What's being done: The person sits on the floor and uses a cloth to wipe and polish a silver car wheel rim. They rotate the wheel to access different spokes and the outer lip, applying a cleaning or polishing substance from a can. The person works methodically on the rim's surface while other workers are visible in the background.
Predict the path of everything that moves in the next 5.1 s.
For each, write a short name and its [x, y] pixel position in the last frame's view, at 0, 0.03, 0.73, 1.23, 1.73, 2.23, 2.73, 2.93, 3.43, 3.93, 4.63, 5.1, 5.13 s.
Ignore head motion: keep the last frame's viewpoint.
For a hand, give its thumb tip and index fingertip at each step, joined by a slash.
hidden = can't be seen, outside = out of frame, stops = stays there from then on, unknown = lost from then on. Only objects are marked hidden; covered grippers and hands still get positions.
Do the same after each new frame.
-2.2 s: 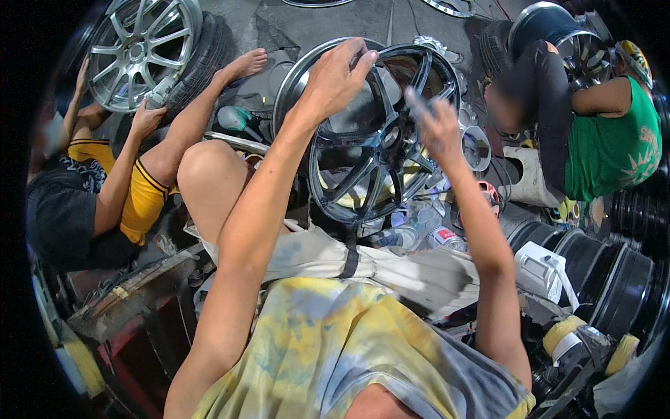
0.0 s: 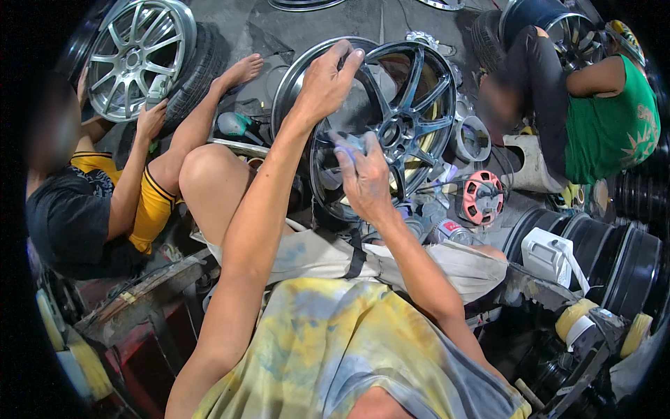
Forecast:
dark metallic spoked wheel rim: [373, 128] [372, 129] [373, 128] [375, 131] [379, 131] [374, 127] [384, 128] stops
small purple-gray polishing cloth: [348, 147] [347, 147] [368, 146] [350, 145] [412, 148] [411, 174] [430, 152] [454, 98] [431, 116] [457, 92] [441, 108] [456, 93] [447, 97]
left hand: [360, 51]/[349, 61] [360, 52]/[349, 62] [360, 54]/[352, 59] [367, 57]/[356, 66] [376, 51]/[363, 56] [334, 187]/[308, 186] [390, 54]/[378, 42] [403, 59]/[393, 47] [403, 62]/[392, 50] [402, 57]/[389, 50] [404, 53]/[389, 46] stops
right hand: [353, 150]/[349, 132] [342, 155]/[338, 136] [365, 152]/[361, 137] [337, 154]/[339, 153] [407, 151]/[407, 146] [408, 173]/[404, 182] [424, 158]/[424, 147] [449, 108]/[449, 91] [432, 124]/[428, 112] [452, 101]/[455, 86] [442, 117]/[442, 99] [451, 109]/[449, 91] [447, 114]/[444, 95]

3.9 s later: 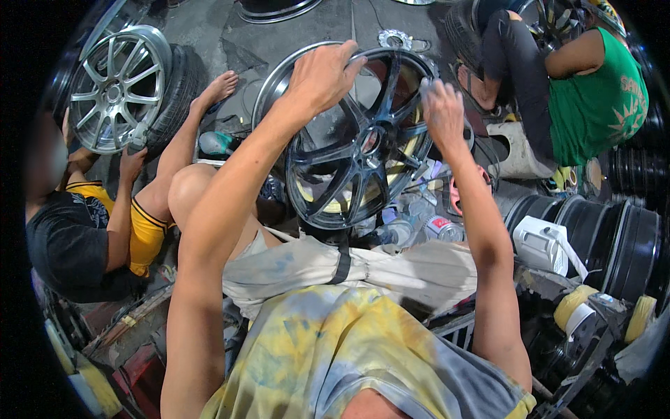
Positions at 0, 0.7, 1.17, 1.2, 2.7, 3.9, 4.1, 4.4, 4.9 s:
small purple-gray polishing cloth: [428, 88] [413, 106] [428, 89] [419, 95] [401, 129] [341, 85] [362, 119] [353, 105] [373, 116]
left hand: [363, 61]/[350, 56] [365, 57]/[350, 52] [364, 53]/[349, 51] [365, 53]/[350, 51] [351, 64]/[351, 55] [325, 59]/[326, 59] [322, 57]/[321, 59] [320, 54]/[319, 56] [328, 54]/[324, 55]
right hand: [424, 98]/[426, 82] [416, 115]/[414, 97] [424, 106]/[420, 88] [421, 111]/[415, 92] [395, 122]/[384, 117] [336, 92]/[335, 76] [353, 118]/[353, 103] [351, 111]/[348, 100] [374, 123]/[370, 113]

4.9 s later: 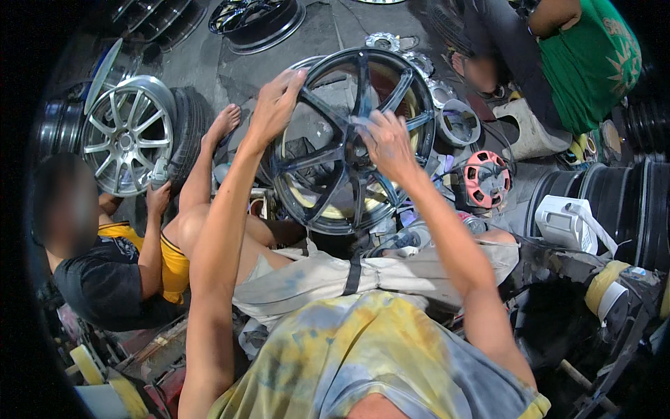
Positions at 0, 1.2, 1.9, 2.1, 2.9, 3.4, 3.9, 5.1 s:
small purple-gray polishing cloth: [362, 124] [403, 72] [404, 63] [395, 98] [393, 92] [360, 130] [330, 149] [425, 173]
left hand: [302, 75]/[302, 77] [358, 54]/[355, 52] [355, 57]/[353, 54] [348, 54]/[346, 54] [338, 57]/[335, 56] [323, 51]/[326, 61] [321, 56]/[326, 61] [350, 69]/[333, 70]
right hand: [365, 131]/[358, 121] [414, 87]/[396, 65] [410, 77]/[400, 59] [402, 109]/[392, 89] [390, 97]/[390, 81] [364, 141]/[356, 126] [330, 158]/[322, 144] [423, 173]/[417, 178]

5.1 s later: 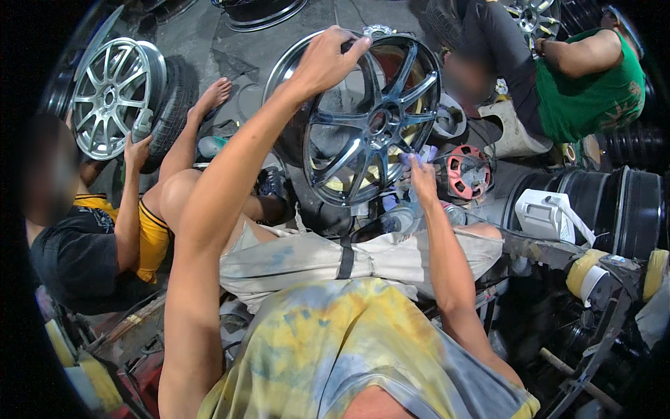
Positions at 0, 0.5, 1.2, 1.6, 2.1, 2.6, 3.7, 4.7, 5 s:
small purple-gray polishing cloth: [412, 159] [380, 177] [390, 102] [403, 94] [414, 89] [429, 75] [403, 102] [423, 76] [429, 73]
left hand: [369, 43]/[348, 44] [315, 121]/[290, 126] [353, 50]/[339, 44] [360, 51]/[342, 49] [363, 49]/[343, 52] [363, 46]/[346, 47] [360, 42]/[345, 40] stops
right hand: [411, 158]/[404, 163] [374, 175]/[369, 189] [390, 116]/[385, 104] [409, 105]/[400, 91] [412, 100]/[411, 88] [430, 88]/[428, 71] [406, 114]/[402, 95] [425, 90]/[418, 75] [432, 85]/[428, 74]

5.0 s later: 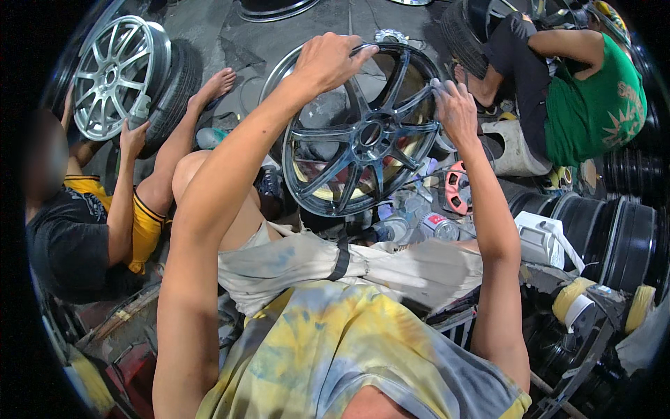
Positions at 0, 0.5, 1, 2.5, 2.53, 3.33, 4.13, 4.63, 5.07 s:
small purple-gray polishing cloth: [438, 87] [440, 142] [413, 138] [364, 109] [361, 104] [387, 114] [377, 115] [385, 135] [395, 120]
left hand: [375, 51]/[361, 46] [342, 38]/[322, 40] [338, 24]/[316, 44] [342, 29]/[322, 51] [343, 29]/[323, 51] [350, 39]/[341, 43] [355, 44]/[351, 45] [356, 39]/[349, 42] [375, 49]/[354, 47]
right hand: [439, 99]/[437, 88] [437, 144]/[429, 139] [410, 138]/[409, 131] [359, 108]/[357, 98] [356, 101]/[353, 90] [378, 123]/[379, 108] [376, 119]/[378, 109] [396, 127]/[382, 134] [393, 116]/[397, 117]

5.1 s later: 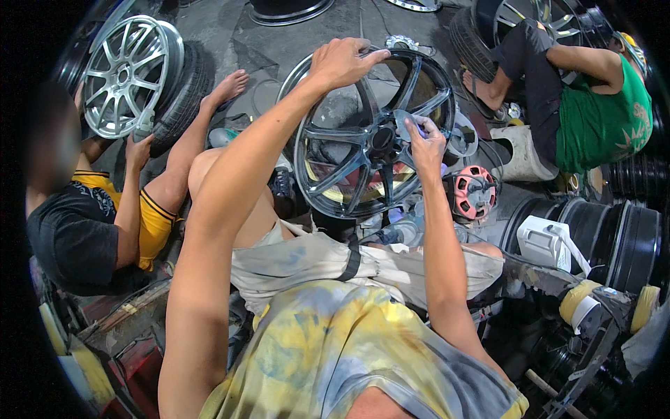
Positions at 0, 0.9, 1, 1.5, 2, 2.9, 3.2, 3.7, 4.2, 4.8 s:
dark metallic spoked wheel rim: [373, 133] [368, 133] [369, 133] [369, 130] [373, 127] [372, 130] [373, 131] [374, 127] [377, 124] [376, 116]
small purple-gray polishing cloth: [406, 125] [421, 70] [421, 68] [415, 107] [427, 96] [399, 93] [400, 110] [425, 162] [401, 184] [442, 171]
left hand: [387, 55]/[366, 53] [389, 55]/[372, 55] [389, 55]/[372, 55] [394, 53]/[375, 53] [401, 51]/[383, 53] [373, 35]/[369, 50] [378, 39]/[369, 51] [384, 47]/[367, 52] [369, 45]/[355, 53] [344, 30]/[335, 41]
right hand: [404, 120]/[408, 121] [413, 62]/[421, 70] [413, 62]/[422, 71] [406, 96]/[415, 95] [414, 90]/[422, 90] [391, 96]/[398, 91] [393, 115]/[397, 107] [411, 157]/[419, 162] [392, 180]/[394, 174] [448, 173]/[441, 169]

